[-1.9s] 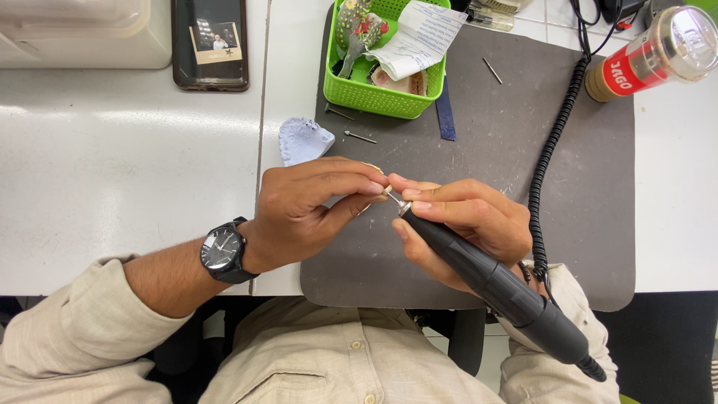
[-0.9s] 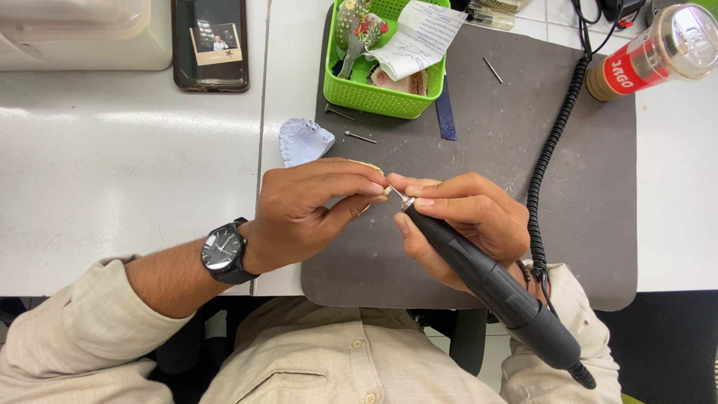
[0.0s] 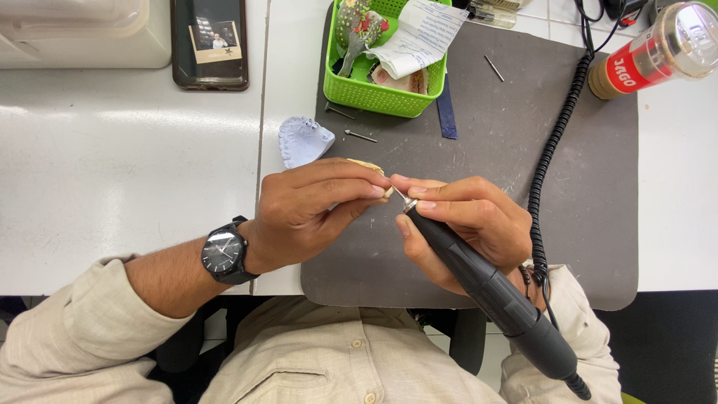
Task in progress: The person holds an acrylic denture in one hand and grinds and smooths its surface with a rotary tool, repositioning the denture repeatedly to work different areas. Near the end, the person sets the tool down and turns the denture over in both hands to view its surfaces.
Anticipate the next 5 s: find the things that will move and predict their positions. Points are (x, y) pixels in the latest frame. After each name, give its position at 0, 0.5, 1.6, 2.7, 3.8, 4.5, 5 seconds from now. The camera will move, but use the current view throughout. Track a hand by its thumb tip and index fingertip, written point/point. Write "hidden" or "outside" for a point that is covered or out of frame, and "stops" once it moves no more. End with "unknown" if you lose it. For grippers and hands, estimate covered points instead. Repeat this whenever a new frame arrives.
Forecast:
black rotary handpiece: (491, 292) (489, 294) (495, 288) (495, 289) (483, 299) (485, 300) (506, 285)
right hand: (401, 222)/(422, 200) (400, 223)/(419, 202) (402, 224)/(424, 200) (398, 225)/(420, 202) (397, 225)/(418, 207) (398, 224)/(419, 205) (417, 223)/(443, 200)

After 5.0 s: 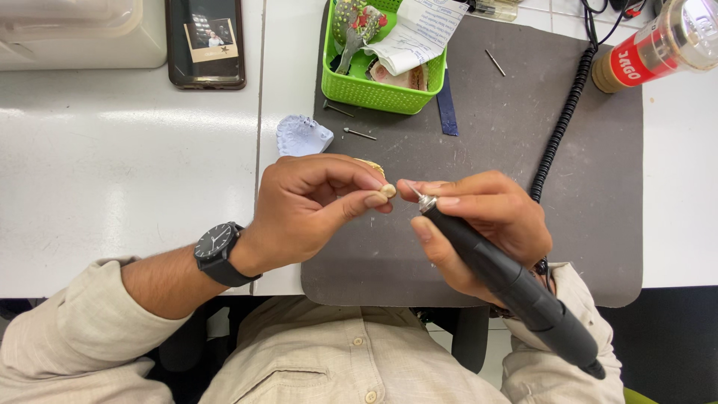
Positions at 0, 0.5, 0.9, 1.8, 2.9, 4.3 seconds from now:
black rotary handpiece: (510, 283) (516, 265) (513, 265) (498, 273) (505, 273) (480, 297)
right hand: (419, 220)/(445, 197) (424, 213)/(443, 188) (420, 211)/(438, 186) (403, 204)/(423, 187) (403, 208)/(424, 188) (394, 230)/(411, 203)

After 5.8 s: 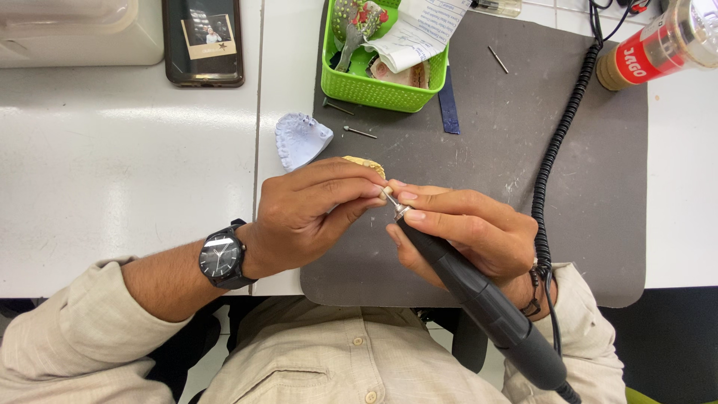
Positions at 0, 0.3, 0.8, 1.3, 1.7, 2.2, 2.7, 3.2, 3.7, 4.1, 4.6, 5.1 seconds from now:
black rotary handpiece: (485, 302) (485, 301) (512, 281) (494, 292) (488, 294) (491, 293) (491, 293) (488, 297) (495, 294) (488, 296) (492, 293) (499, 294)
right hand: (393, 235)/(410, 209) (396, 231)/(413, 208) (408, 225)/(432, 197) (398, 220)/(419, 198) (396, 225)/(414, 201) (397, 225)/(413, 201) (394, 222)/(413, 198) (395, 226)/(413, 202) (397, 225)/(414, 201) (396, 222)/(414, 204) (397, 225)/(415, 201) (402, 219)/(419, 200)

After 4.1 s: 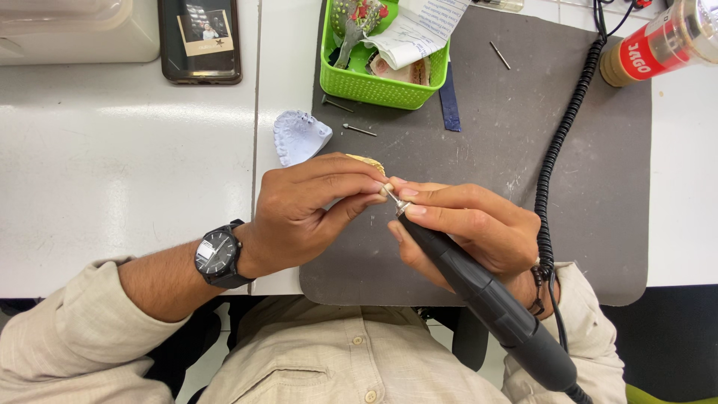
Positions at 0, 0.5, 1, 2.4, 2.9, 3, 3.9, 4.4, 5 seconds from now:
black rotary handpiece: (489, 300) (494, 297) (501, 297) (498, 300) (501, 297) (495, 300) (513, 294) (498, 299) (489, 305)
left hand: (377, 199)/(379, 183) (379, 198)/(380, 184) (381, 203)/(384, 191) (380, 206)/(382, 190) (380, 205)/(382, 190) (380, 205)/(382, 190) (382, 214)/(386, 199) (380, 207)/(380, 188) (381, 206)/(383, 187)
right hand: (395, 224)/(413, 205) (396, 226)/(414, 202) (401, 220)/(418, 201) (400, 229)/(416, 208) (401, 225)/(422, 204) (400, 226)/(418, 205) (410, 228)/(438, 203) (407, 233)/(431, 209) (400, 235)/(417, 209)

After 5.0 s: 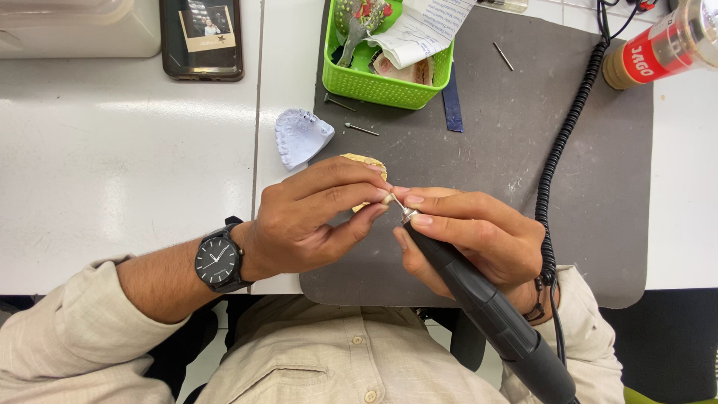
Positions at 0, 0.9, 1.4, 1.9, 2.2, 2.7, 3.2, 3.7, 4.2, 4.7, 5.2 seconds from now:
black rotary handpiece: (491, 311) (492, 309) (498, 312) (500, 308) (490, 311) (510, 299) (498, 303) (498, 305) (518, 292) (621, 115) (483, 94)
left hand: (382, 208)/(384, 190) (385, 208)/(385, 192) (384, 207)/(385, 191) (382, 206)/(383, 190) (382, 204)/(382, 192) (385, 208)/(390, 190) (381, 205)/(384, 190) (383, 207)/(385, 192) (385, 207)/(385, 194) (376, 215)/(381, 199) (365, 186)/(375, 169)
right hand: (401, 238)/(419, 213) (402, 241)/(418, 214) (406, 239)/(428, 214) (403, 236)/(427, 213) (401, 239)/(418, 214) (412, 229)/(438, 203) (404, 226)/(423, 206) (403, 227)/(420, 205) (413, 221)/(440, 196) (531, 118)/(576, 88) (464, 114)/(501, 83)

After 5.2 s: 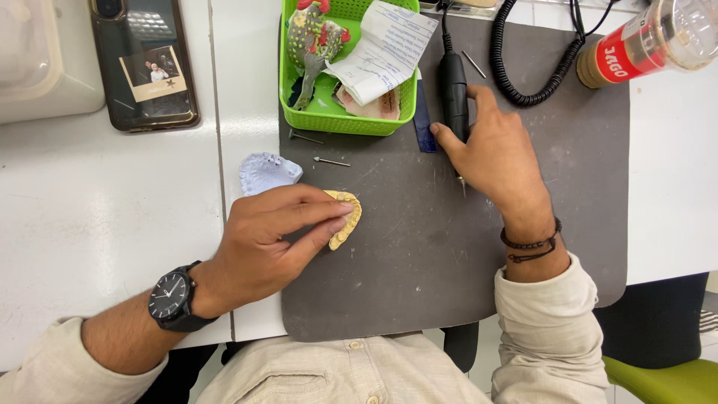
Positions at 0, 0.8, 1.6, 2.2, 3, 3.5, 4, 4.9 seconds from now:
black rotary handpiece: (454, 107) (442, 113) stops
yellow dental arch model: (351, 213) (351, 213) (338, 200) (340, 202) (353, 216) stops
left hand: (338, 227)/(346, 209) (331, 218)/(336, 182) (302, 204)/(311, 179) (311, 217)/(317, 192) (326, 239)/(331, 210) (309, 208)/(282, 211) (309, 188)/(304, 159) (351, 337)/(346, 316)
right hand: (437, 129)/(472, 93) (352, 211)/(355, 189) (339, 209)/(338, 194) (344, 207)/(338, 191) (345, 219)/(344, 195) (340, 219)/(342, 190) (407, 169)/(435, 131) outside

